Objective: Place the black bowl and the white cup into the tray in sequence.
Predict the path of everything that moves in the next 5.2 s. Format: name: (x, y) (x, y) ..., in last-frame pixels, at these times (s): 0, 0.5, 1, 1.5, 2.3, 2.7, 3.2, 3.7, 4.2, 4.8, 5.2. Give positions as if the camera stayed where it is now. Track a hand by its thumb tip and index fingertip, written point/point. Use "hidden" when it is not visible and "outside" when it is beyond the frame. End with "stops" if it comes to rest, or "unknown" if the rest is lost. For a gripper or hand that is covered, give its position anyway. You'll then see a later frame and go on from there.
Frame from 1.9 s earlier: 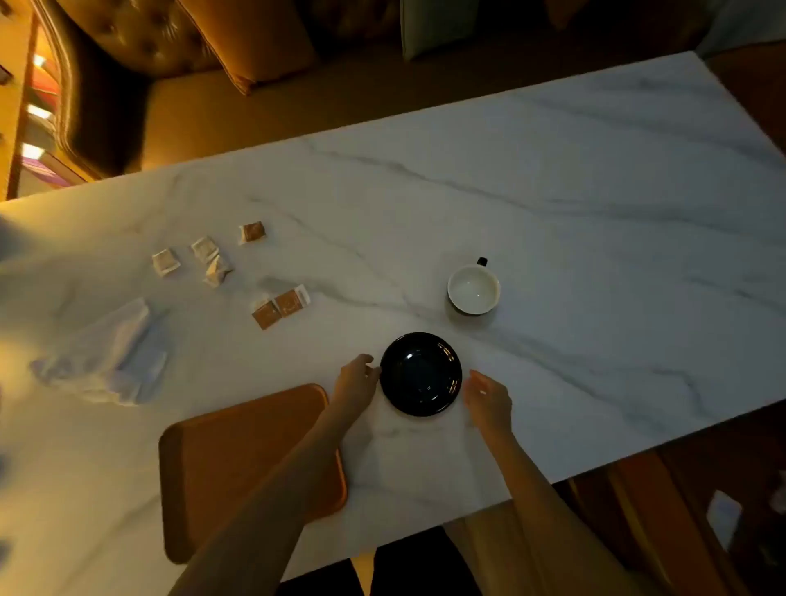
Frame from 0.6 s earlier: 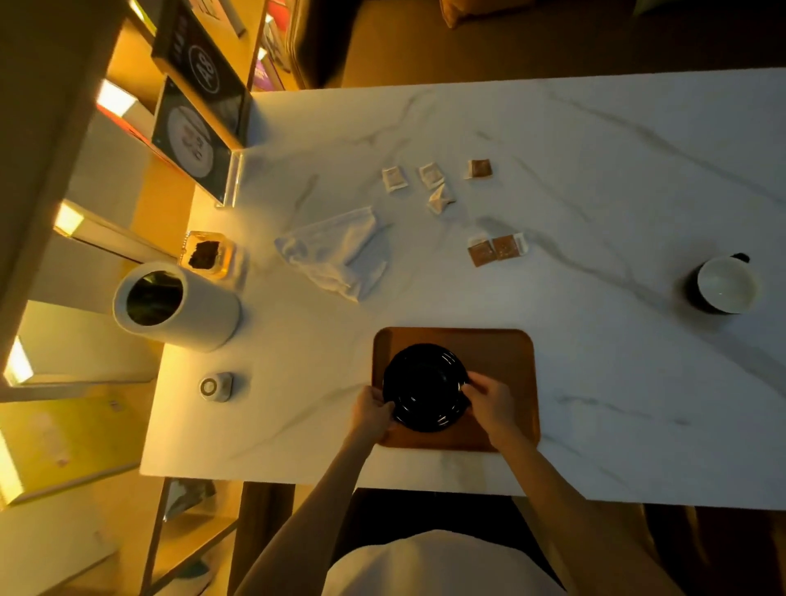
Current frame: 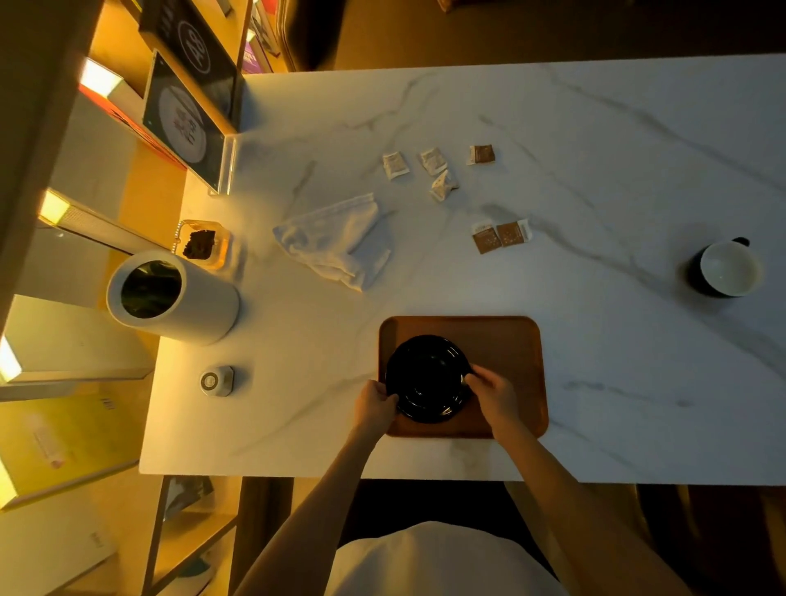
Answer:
black bowl: (429, 379) (423, 377) (422, 377) (423, 377) (424, 354) stops
white cup with black handle: (728, 268) (728, 268) (728, 268) (728, 268) (728, 268) (728, 268) (730, 269) (679, 255) (491, 338) (427, 383) (425, 383)
left hand: (395, 398)/(390, 394) (390, 400)/(387, 396) (388, 399)/(385, 397) (389, 395)/(384, 395) (577, 285)/(569, 272) (701, 257)/(673, 248) (710, 263)/(695, 251) (657, 264)/(644, 244) (472, 355)/(456, 328) (415, 407)/(401, 372) (413, 406)/(401, 372)
right hand: (469, 378)/(471, 367) (463, 380)/(465, 365) (464, 380)/(465, 368) (464, 380)/(466, 369) (704, 340)/(700, 333) (774, 270)/(770, 269) (751, 280)/(745, 261) (700, 259)/(692, 238) (515, 333)/(510, 315) (448, 383)/(447, 365) (448, 385)/(448, 366)

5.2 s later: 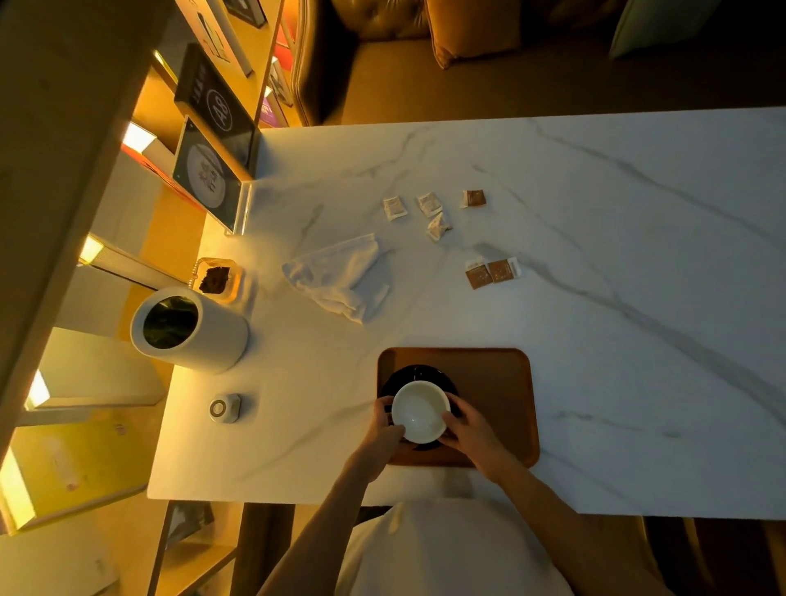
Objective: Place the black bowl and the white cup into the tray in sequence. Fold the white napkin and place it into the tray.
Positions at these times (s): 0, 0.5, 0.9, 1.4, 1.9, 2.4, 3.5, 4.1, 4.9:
white napkin: (339, 276) (339, 276) (339, 276) (339, 276) (339, 276) (339, 276) (339, 276) (341, 280) (356, 204)
left hand: (408, 434)/(397, 401) (410, 431)/(397, 399) (409, 429)/(396, 396) (410, 431)/(397, 397) (403, 416)/(394, 395) (401, 412)/(395, 395) (307, 266)/(308, 272) (316, 288)/(309, 293) (281, 197)/(280, 198)
right hand: (441, 414)/(442, 395) (442, 413)/(444, 394) (441, 409)/(443, 392) (442, 411)/(444, 394) (444, 409)/(445, 394) (444, 408)/(444, 394) (381, 245)/(386, 254) (365, 276)/(368, 281) (361, 158)/(362, 153)

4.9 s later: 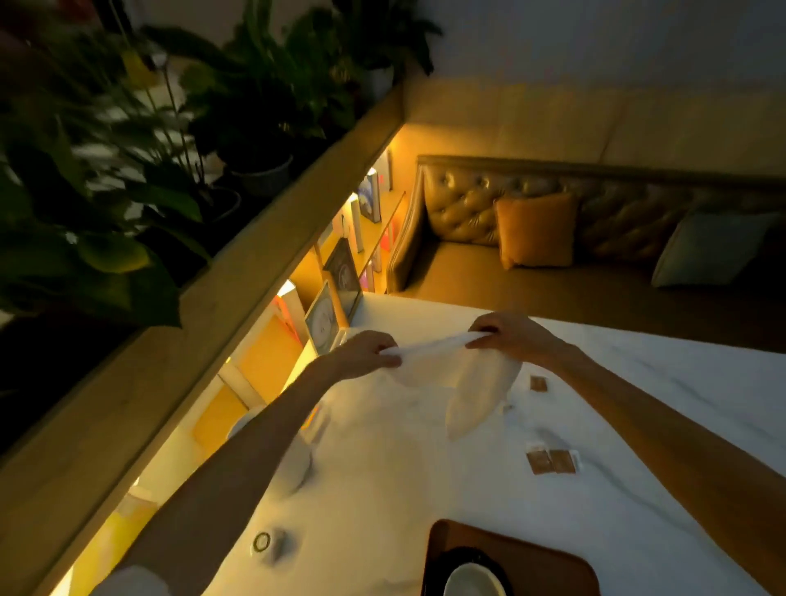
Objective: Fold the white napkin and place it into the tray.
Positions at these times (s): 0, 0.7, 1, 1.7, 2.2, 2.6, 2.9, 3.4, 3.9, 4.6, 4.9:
white napkin: (454, 375) (522, 283) (580, 263) (572, 266) (554, 289) (562, 352) (560, 363) (626, 306) (630, 309) (581, 335) (564, 341)
left hand: (400, 359)/(396, 358) (567, 205)/(539, 185) (500, 252)/(488, 255) (473, 154)/(478, 163) (565, 227)/(577, 242) (584, 245)/(609, 248) (602, 231)/(630, 256) (559, 333)/(563, 297) (545, 323)/(534, 315) (500, 302)/(488, 300) (461, 281)/(467, 288)
right hand: (468, 345)/(468, 340) (552, 175)/(538, 196) (689, 112)/(654, 147) (700, 139)/(667, 161) (558, 241)/(565, 196) (577, 246)/(576, 209) (569, 254)/(582, 227) (701, 191)/(716, 184) (756, 204)/(768, 200) (713, 275)/(707, 278) (678, 308)/(678, 308)

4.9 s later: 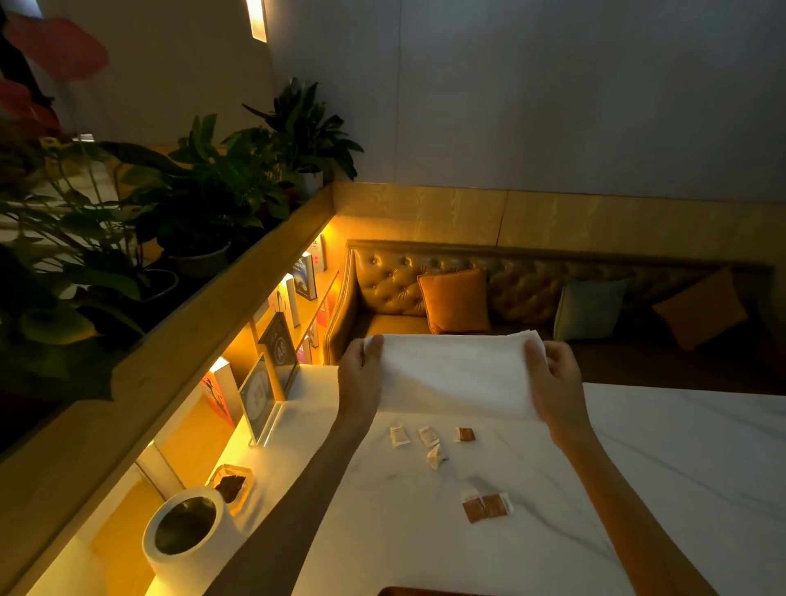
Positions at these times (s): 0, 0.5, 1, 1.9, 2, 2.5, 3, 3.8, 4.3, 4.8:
white napkin: (457, 375) (459, 397) (468, 333) (492, 220) (479, 246) (452, 295) (450, 310) (486, 307) (493, 418) outside
left hand: (377, 335)/(383, 341) (390, 373)/(383, 376) (445, 304)/(438, 301) (466, 238)/(468, 235) (459, 252)/(460, 241) (414, 270)/(412, 267) (403, 267)/(406, 269) (460, 297)/(432, 255) (465, 433)/(452, 371) outside
right hand: (528, 343)/(532, 344) (529, 365)/(536, 364) (487, 303)/(498, 302) (481, 243)/(487, 234) (479, 248)/(491, 232) (498, 260)/(493, 254) (494, 276)/(505, 270) (529, 290)/(534, 258) (526, 433)/(524, 384) outside

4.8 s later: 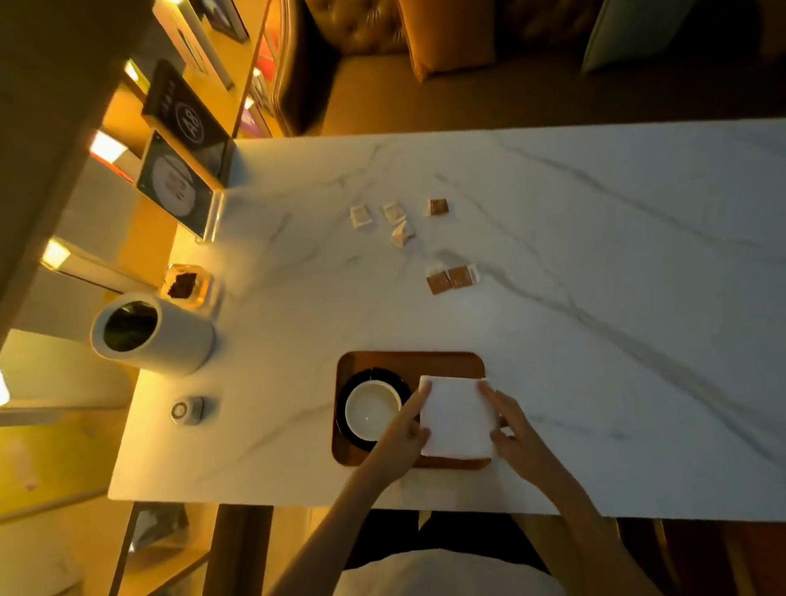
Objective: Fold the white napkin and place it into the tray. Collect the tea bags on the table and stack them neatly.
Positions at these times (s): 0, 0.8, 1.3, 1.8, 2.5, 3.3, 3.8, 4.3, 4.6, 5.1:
white napkin: (457, 417) (449, 433) (451, 431) (453, 432) (456, 431) (456, 432) (450, 423) (450, 423) (450, 423) hidden
left hand: (424, 431)/(421, 382) (447, 450)/(429, 399) (432, 451)/(430, 401) (431, 448)/(428, 398) (429, 453)/(431, 397) (432, 457)/(434, 398) (445, 395)/(447, 388) (392, 283)/(382, 296) (352, 250)/(346, 261) (363, 220)/(360, 206)
right hand: (496, 428)/(481, 383) (467, 422)/(469, 401) (467, 443)/(478, 401) (469, 459)/(471, 401) (469, 466)/(477, 401) (467, 461)/(480, 397) (485, 387)/(485, 384) (480, 276)/(482, 278) (417, 247)/(420, 250) (393, 202)/(399, 207)

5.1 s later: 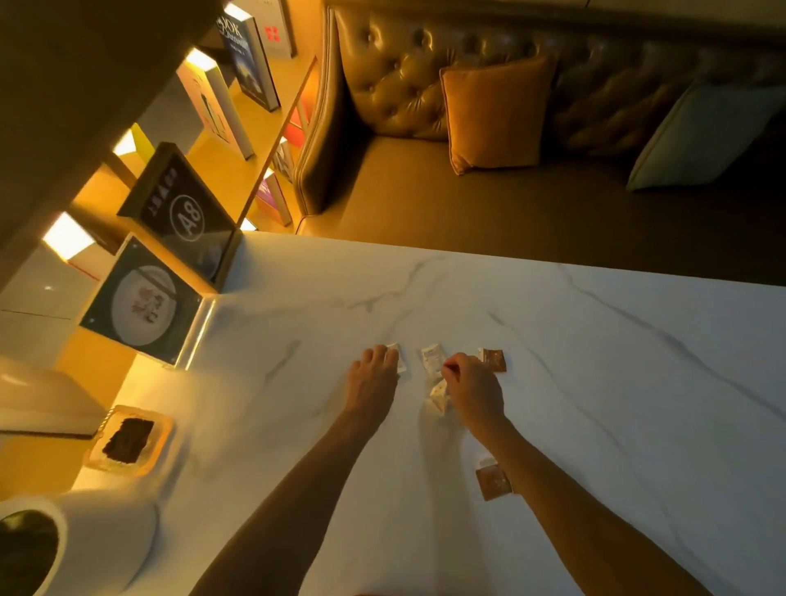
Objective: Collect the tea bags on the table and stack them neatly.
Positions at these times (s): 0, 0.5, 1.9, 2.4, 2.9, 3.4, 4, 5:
pale flat tea bag: (398, 359) hidden (436, 385) (445, 387) (423, 392) (411, 413) hidden (454, 477)
pale flat tea bag: (432, 359) (434, 356) (436, 383) (445, 385) (423, 390) (411, 411) hidden (452, 473)
crumpled pale tea bag: (440, 396) (440, 396) (440, 396) (440, 396) (440, 396) (440, 406) (447, 408) (455, 477)
brown tea bag: (493, 360) (493, 360) (489, 358) (473, 364) (442, 370) (411, 407) hidden (453, 470)
left hand: (398, 375)/(394, 352) (394, 372)/(404, 347) (428, 378)/(442, 370) (442, 389)/(454, 368) (424, 371)/(435, 366) (404, 412)/(420, 392) (447, 404)/(450, 394) (449, 476)/(464, 461)
right hand: (445, 363)/(449, 367) (434, 352)/(448, 349) (496, 360)/(510, 356) (487, 353)/(497, 350) (446, 366)/(449, 353) (437, 402)/(456, 396) (441, 432)/(444, 420) (496, 467)/(504, 461)

